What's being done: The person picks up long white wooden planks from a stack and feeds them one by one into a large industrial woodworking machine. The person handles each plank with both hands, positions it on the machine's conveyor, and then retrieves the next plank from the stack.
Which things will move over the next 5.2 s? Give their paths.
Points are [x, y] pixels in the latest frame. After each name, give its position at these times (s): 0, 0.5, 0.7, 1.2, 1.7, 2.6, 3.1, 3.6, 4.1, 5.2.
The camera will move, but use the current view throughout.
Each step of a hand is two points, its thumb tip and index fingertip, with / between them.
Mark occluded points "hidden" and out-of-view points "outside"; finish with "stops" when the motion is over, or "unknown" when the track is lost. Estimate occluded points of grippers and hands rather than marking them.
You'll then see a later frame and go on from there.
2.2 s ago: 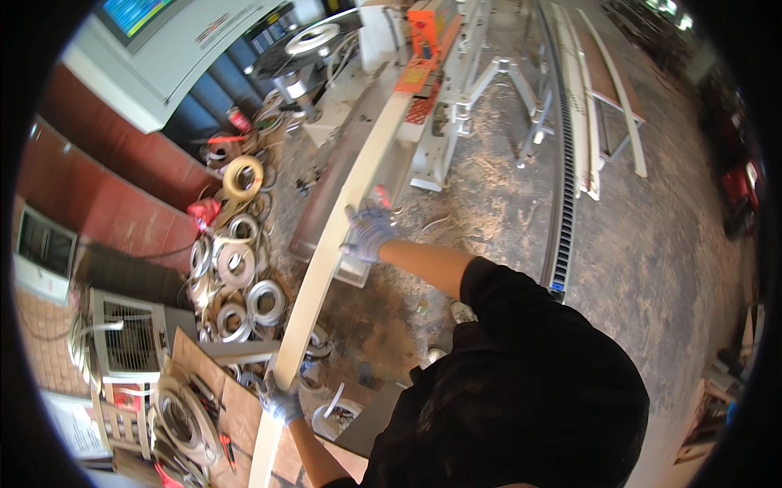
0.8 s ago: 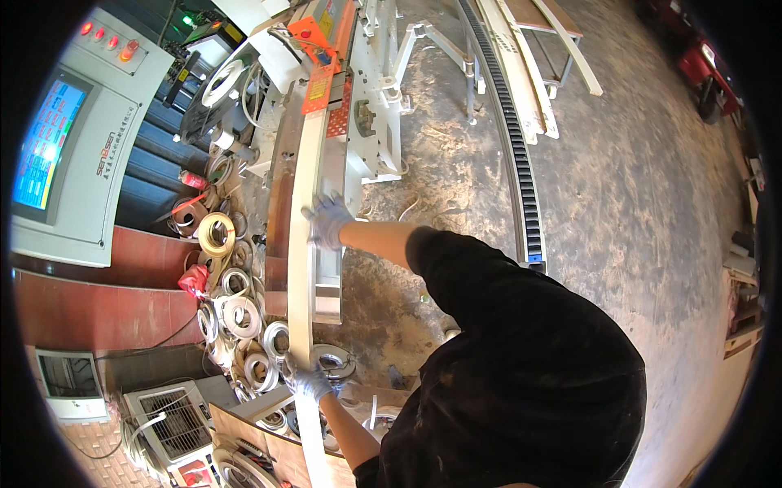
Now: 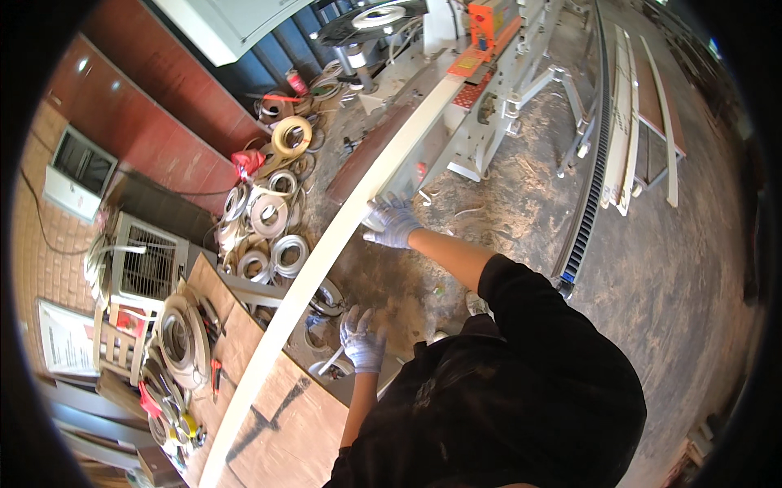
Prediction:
long white wooden plank: [341, 232] [336, 240] [334, 243] [344, 218] [344, 218] [344, 218] [344, 218] [344, 218] [344, 218] [421, 115]
left hand: [385, 328]/[372, 311] [386, 328]/[370, 314] [388, 327]/[373, 312] [420, 334]/[410, 316] [492, 309]/[488, 288] [588, 215]/[577, 189] [587, 195]/[578, 171] [603, 207]/[594, 187] [618, 224]/[607, 210] [407, 153]/[391, 141]

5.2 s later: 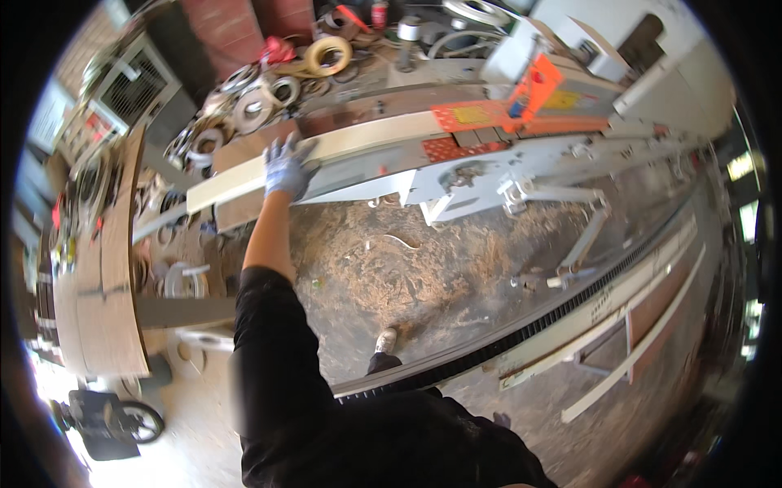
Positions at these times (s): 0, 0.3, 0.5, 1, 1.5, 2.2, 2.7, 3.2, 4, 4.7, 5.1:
long white wooden plank: [373, 133] [378, 127] [388, 117] [474, 121] [546, 186] hidden hidden hidden hidden hidden hidden
long white wooden plank: [654, 332] [654, 332] [654, 332] [654, 332] [649, 352] [553, 366] [482, 393] [472, 407] [514, 380] [533, 348] [532, 334]
left hand: [317, 163]/[313, 139] [310, 155]/[311, 133] [310, 149]/[309, 127] [374, 201]/[356, 171] [513, 389]/[523, 362] [329, 391]/[333, 381] [232, 349]/[243, 323] [242, 238]/[251, 235] [502, 228]/[489, 225] [512, 190]/[495, 185] [511, 188]/[491, 184]
right hand: [491, 398]/[493, 399] [476, 403]/[486, 404] [480, 408]/[484, 412] [546, 413]/[540, 416] [552, 393]/[547, 393] [594, 350]/[582, 338] [561, 367]/[546, 357] [566, 426]/[555, 418] outside [557, 470]/[546, 465] [558, 465]/[546, 459]

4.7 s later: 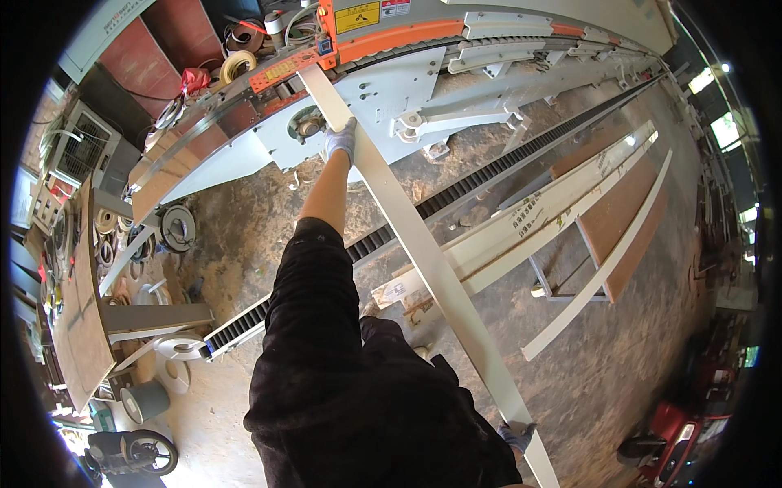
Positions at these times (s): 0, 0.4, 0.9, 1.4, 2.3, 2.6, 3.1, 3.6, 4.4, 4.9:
long white wooden plank: [437, 274] [433, 256] [434, 245] [438, 240] [437, 226] [438, 223] [440, 216] [443, 206] [507, 186] [584, 259]
left hand: [353, 117]/[343, 121] [355, 116]/[341, 122] [356, 115]/[342, 122] [356, 111]/[342, 120] [356, 109]/[342, 119] [357, 110]/[343, 118] [359, 107]/[344, 118] [363, 103]/[343, 115] [407, 89]/[392, 98] [409, 197]/[404, 180]
right hand: [537, 422]/[524, 417] [538, 415]/[523, 411] [544, 408]/[529, 408] [539, 418]/[524, 417] [551, 415]/[537, 411] [552, 415]/[539, 411] [556, 414]/[543, 411] [559, 414]/[546, 411] [586, 378]/[574, 373] [585, 330]/[576, 328]

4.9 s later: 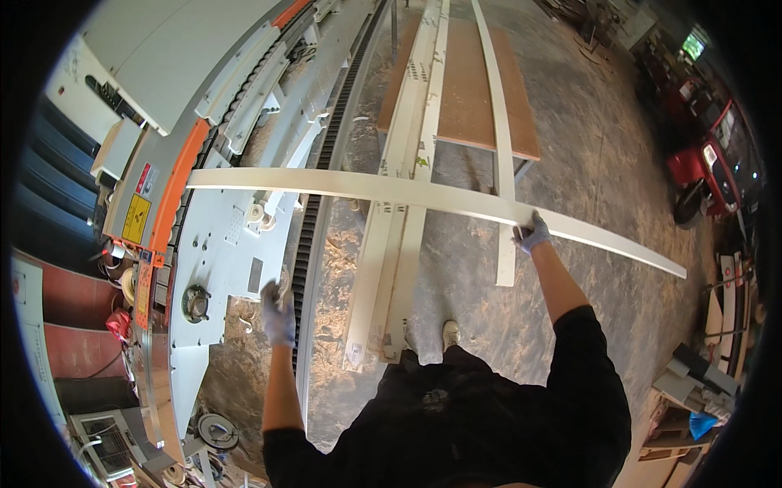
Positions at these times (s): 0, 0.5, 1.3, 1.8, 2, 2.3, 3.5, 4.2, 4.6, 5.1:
long white wooden plank: [440, 198] [410, 18] stops
long white wooden plank: [501, 116] [496, 111] [448, 208] [444, 265] [433, 345] [418, 382] [390, 298] [384, 300] stops
left hand: [287, 292]/[274, 283] [377, 363]/[359, 354] [398, 437]/[382, 430] [363, 423]/[356, 415] [295, 478]/[292, 467] outside/[227, 486] [230, 276]/[229, 285] [219, 269]/[215, 277] stops
right hand: [535, 210]/[527, 216] [491, 254]/[494, 256] [443, 225]/[433, 239] [433, 301]/[431, 301] [473, 257]/[459, 264] [497, 273]/[477, 287] unknown

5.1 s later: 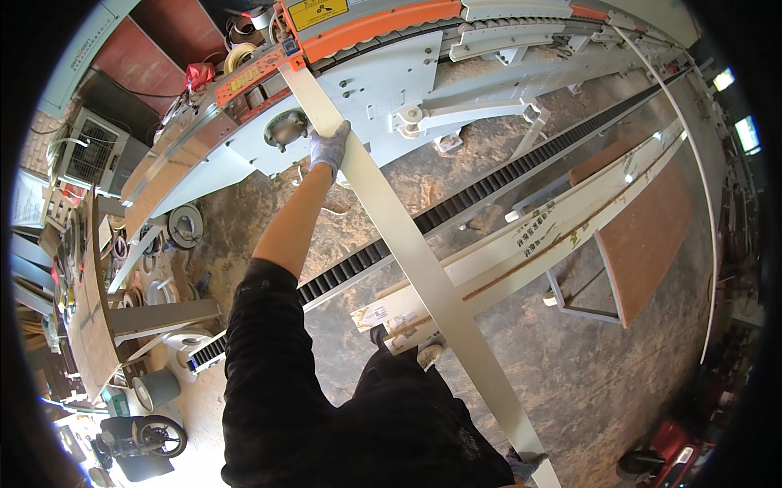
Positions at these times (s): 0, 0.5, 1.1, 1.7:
long white wooden plank: [436, 290] [440, 284] [446, 274] [523, 278]
left hand: [347, 123]/[335, 124] [350, 119]/[335, 123] [356, 114]/[341, 117] [418, 91]/[400, 98]
right hand: [551, 453]/[535, 442] [554, 450]/[539, 441] [561, 444]/[547, 436] [585, 405]/[574, 399]

